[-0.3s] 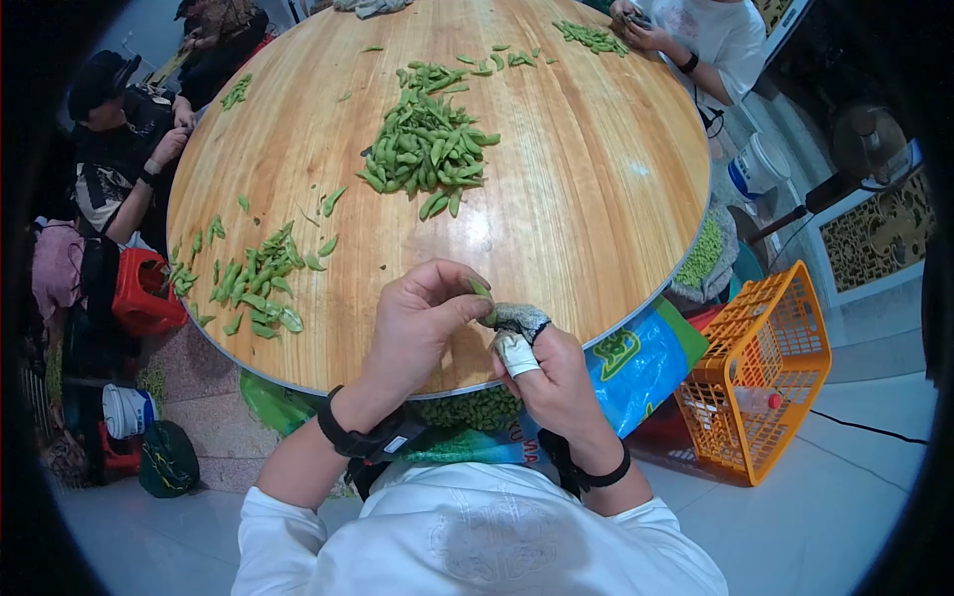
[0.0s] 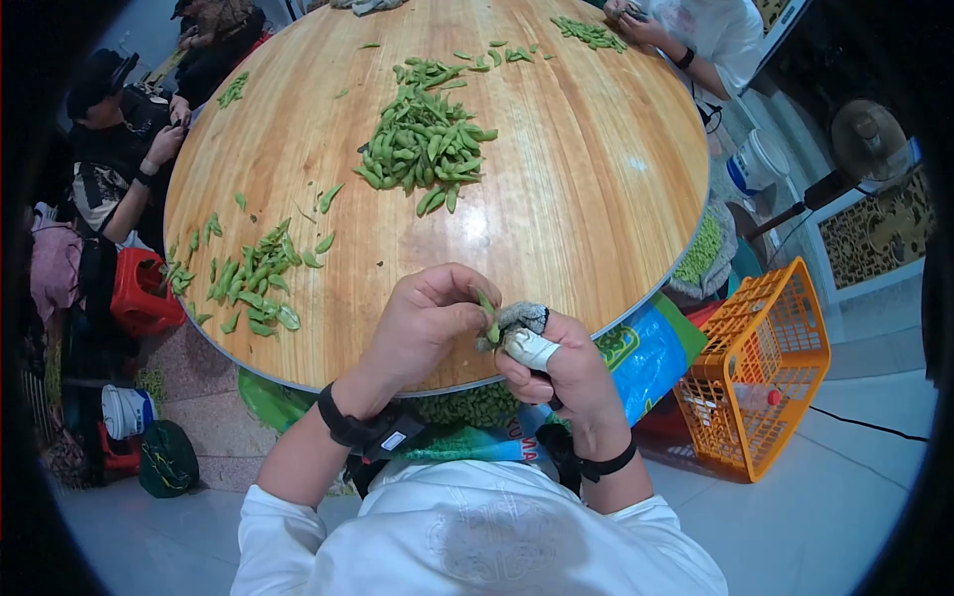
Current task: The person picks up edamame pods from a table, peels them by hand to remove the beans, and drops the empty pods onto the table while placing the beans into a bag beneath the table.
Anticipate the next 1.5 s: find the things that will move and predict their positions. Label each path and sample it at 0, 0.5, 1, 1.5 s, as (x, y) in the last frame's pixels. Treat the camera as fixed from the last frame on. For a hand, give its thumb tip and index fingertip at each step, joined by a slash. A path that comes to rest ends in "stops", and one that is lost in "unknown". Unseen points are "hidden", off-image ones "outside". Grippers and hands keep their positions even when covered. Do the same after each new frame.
green edamame pod: (490, 319) (502, 312) (500, 311) (517, 325)
left hand: (486, 310)/(490, 297) (508, 331)/(506, 314) (483, 323)/(484, 308) (500, 344)/(497, 330)
right hand: (515, 337)/(498, 344) (518, 341)/(510, 328) (509, 349)/(509, 349) (524, 346)/(522, 353)

